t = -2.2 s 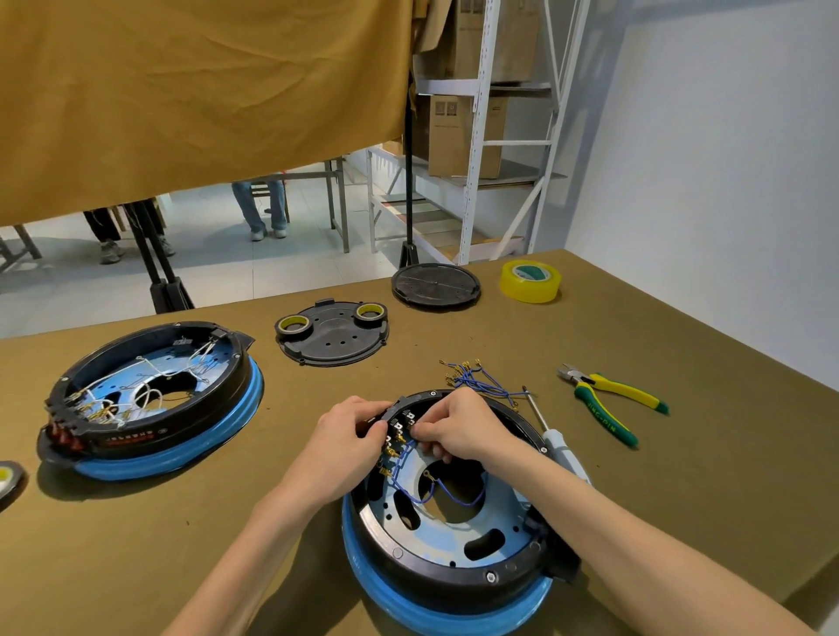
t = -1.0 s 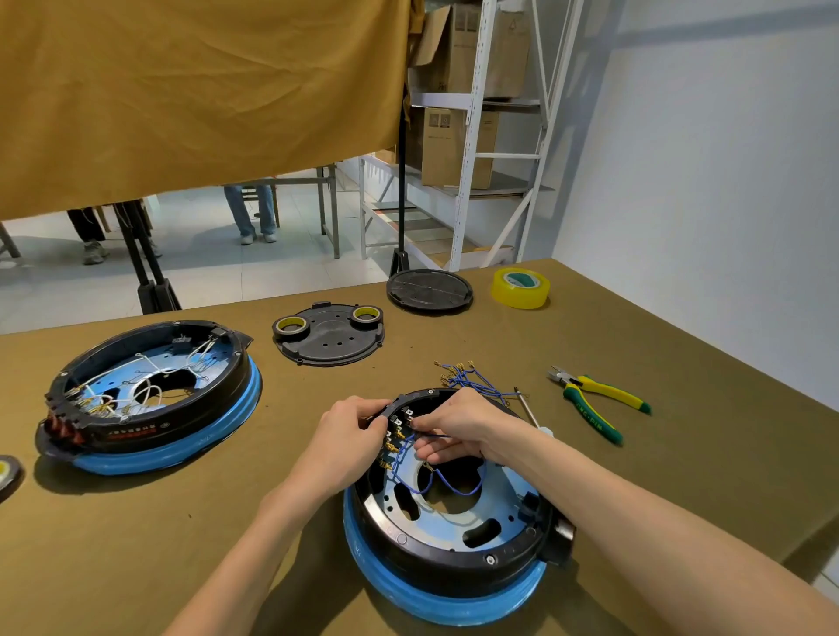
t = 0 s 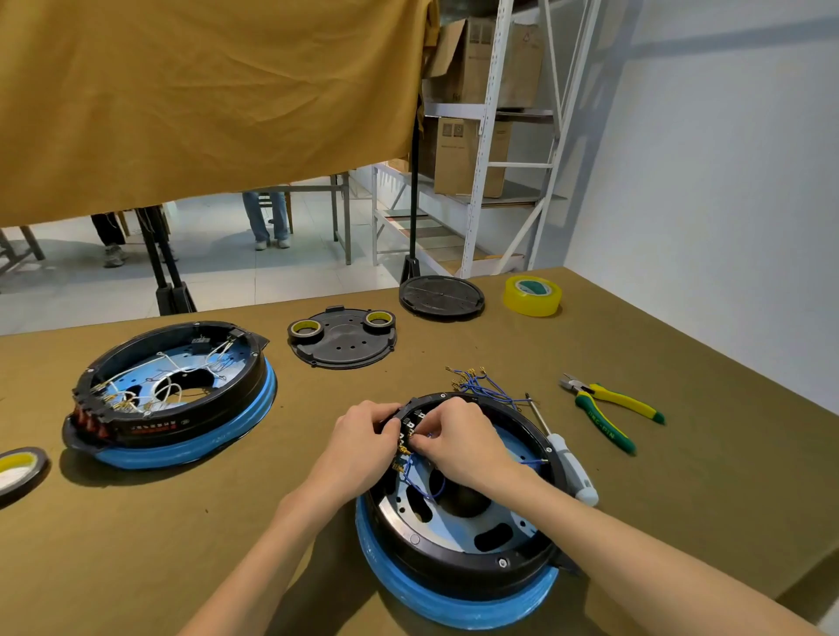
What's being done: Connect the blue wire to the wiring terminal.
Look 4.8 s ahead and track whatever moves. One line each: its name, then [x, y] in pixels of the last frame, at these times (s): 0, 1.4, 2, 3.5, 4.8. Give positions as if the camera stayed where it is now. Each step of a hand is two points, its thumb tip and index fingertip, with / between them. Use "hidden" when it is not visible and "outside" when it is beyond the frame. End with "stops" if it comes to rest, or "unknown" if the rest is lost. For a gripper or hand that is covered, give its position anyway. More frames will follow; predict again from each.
left hand: [391, 412]/[400, 396] [389, 429]/[397, 415] [390, 430]/[397, 414] [390, 429]/[389, 408] [409, 445]/[386, 412]

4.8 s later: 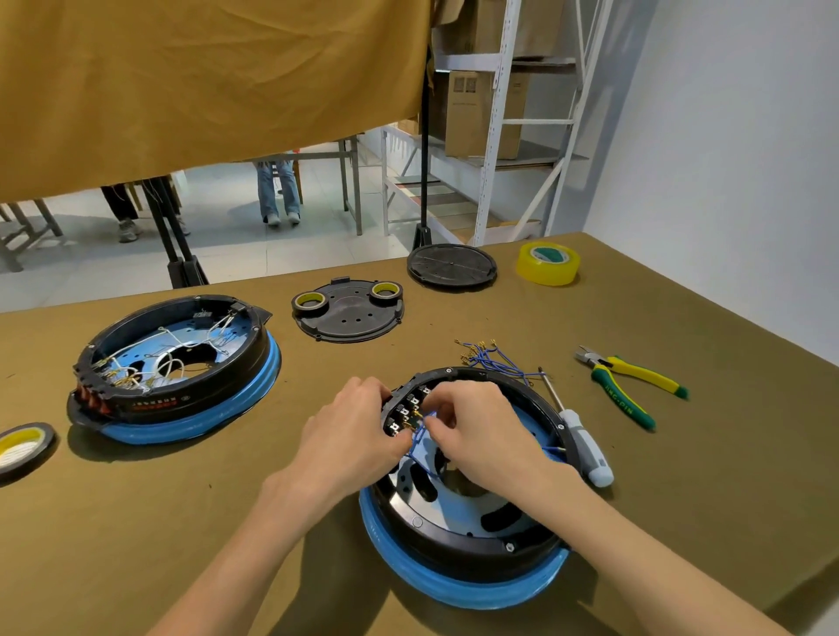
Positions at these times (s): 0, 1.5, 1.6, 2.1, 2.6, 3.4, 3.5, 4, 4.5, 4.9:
round black and blue appliance housing: [467, 488] [488, 499] stops
short blue wire with brass terminals: [419, 426] [440, 429] [442, 429] [442, 430] [441, 434] [437, 434] [438, 434] [433, 447] [431, 452] [429, 457]
left hand: [413, 423]/[389, 388] [408, 437]/[395, 447] [408, 437]/[394, 445] [409, 440]/[388, 449] [407, 435]/[379, 461] [409, 434]/[386, 462] [409, 435]/[387, 464] [398, 446]/[398, 458] [399, 452]/[398, 465] [400, 446]/[397, 461]
right hand: [428, 415]/[424, 414] [424, 463]/[428, 469] [425, 464]/[430, 470] [430, 461]/[430, 466] [427, 460]/[427, 466] [425, 460]/[425, 466] [425, 460]/[426, 466] [396, 445]/[414, 459] [391, 448]/[407, 458] [393, 448]/[407, 459]

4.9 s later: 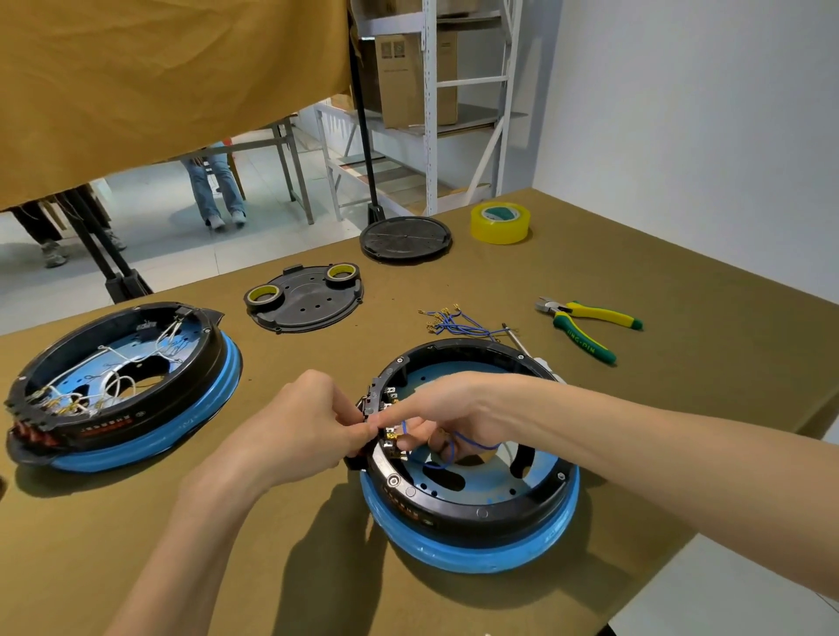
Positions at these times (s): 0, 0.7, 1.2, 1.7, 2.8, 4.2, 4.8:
short blue wire with brass terminals: [406, 425] [413, 410] [414, 408] hidden hidden hidden hidden
left hand: [375, 419]/[374, 434] [375, 423]/[370, 451] [380, 420]/[375, 431] [379, 413]/[379, 419] [382, 410]/[389, 418] [387, 422]/[369, 405] [380, 403]/[378, 430]
right hand: [369, 423]/[385, 431] [407, 440]/[403, 443] [406, 437]/[403, 442] [408, 424]/[405, 431] [407, 415]/[407, 421] [397, 450]/[395, 453] [399, 422]/[395, 424]

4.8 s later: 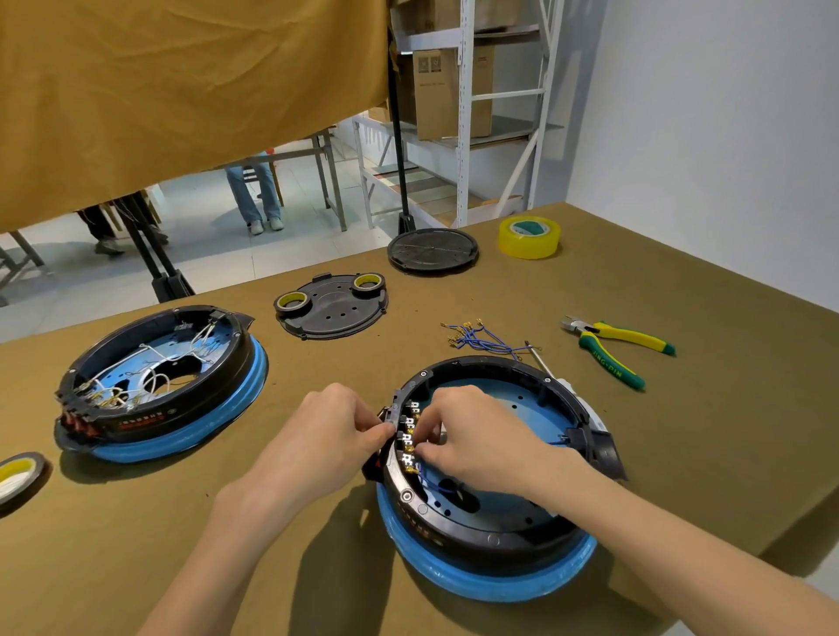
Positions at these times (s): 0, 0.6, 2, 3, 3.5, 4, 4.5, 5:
round black and blue appliance housing: [489, 477] [490, 478] [493, 477] [480, 461] [479, 461] [478, 464] [477, 469] [475, 473]
short blue wire with brass terminals: hidden hidden hidden [473, 312] [451, 328] [441, 392] [450, 417] [449, 443]
left hand: [395, 417]/[392, 444] [402, 415]/[397, 423] [423, 407]/[399, 383] [414, 394]/[407, 382] [394, 378]/[394, 366] [414, 366]/[419, 372] [392, 377]/[408, 374] [395, 385]/[402, 378]
right hand: [413, 437]/[409, 438] [421, 421]/[418, 421] [439, 391]/[439, 400] [479, 313]/[475, 317] [453, 335]/[450, 339] [431, 382]/[420, 392] [431, 390]/[424, 410] [417, 395]/[411, 419]

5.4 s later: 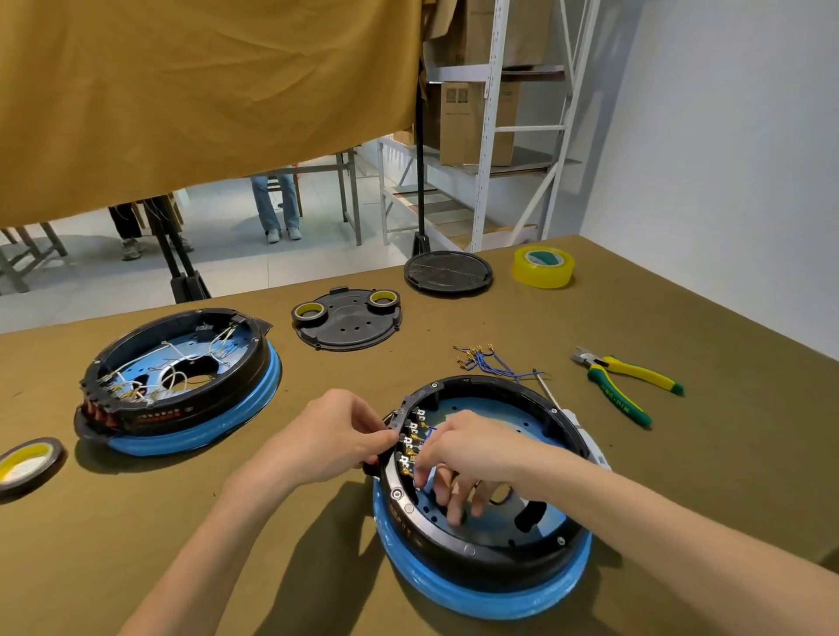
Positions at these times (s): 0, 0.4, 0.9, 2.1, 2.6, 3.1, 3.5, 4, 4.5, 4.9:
short blue wire with brass terminals: [461, 477] [466, 477] [463, 474] [457, 471] [462, 417] [474, 439] [468, 493] [462, 475] stops
left hand: [401, 428]/[390, 435] [401, 441]/[388, 437] [402, 440]/[386, 428] [400, 437]/[385, 426] [420, 380]/[436, 378] [444, 396]/[451, 399] [387, 375]/[396, 383] [393, 386]/[409, 390] stops
right hand: [422, 469]/[420, 486] [422, 470]/[420, 493] [419, 467]/[414, 490] [416, 460]/[412, 481] [435, 388]/[414, 401] [446, 404]/[428, 428] [425, 479]/[426, 502] [426, 464]/[426, 483] stops

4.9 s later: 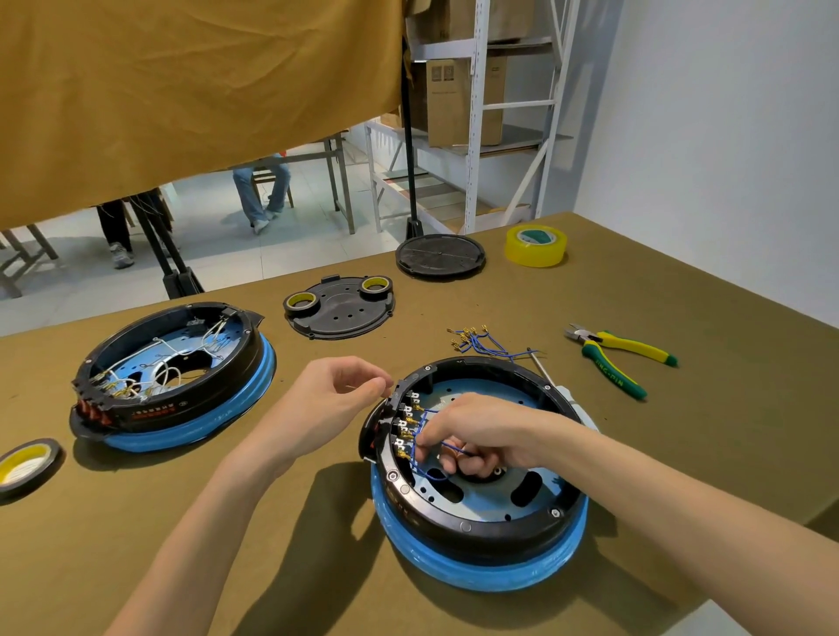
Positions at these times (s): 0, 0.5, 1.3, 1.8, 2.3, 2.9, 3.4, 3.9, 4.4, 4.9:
short blue wire with brass terminals: [459, 450] [469, 421] [518, 443] [518, 439] [522, 440] [522, 436] [509, 426] [514, 435] [525, 446] [529, 438]
left hand: [384, 374]/[398, 378] [439, 376]/[444, 375] [544, 443]/[541, 449] [542, 434]/[544, 441] [553, 432]/[549, 438] [551, 435]/[551, 429] [482, 414]/[474, 420] [518, 441]/[523, 444] [532, 447]/[532, 427] [517, 437]/[519, 446]
right hand: [418, 442]/[420, 461] [450, 387]/[431, 404] [540, 355]/[522, 371] [542, 356]/[525, 374] [543, 357]/[523, 373] [539, 356]/[521, 376] [507, 343]/[514, 375] [511, 344]/[520, 378] stops

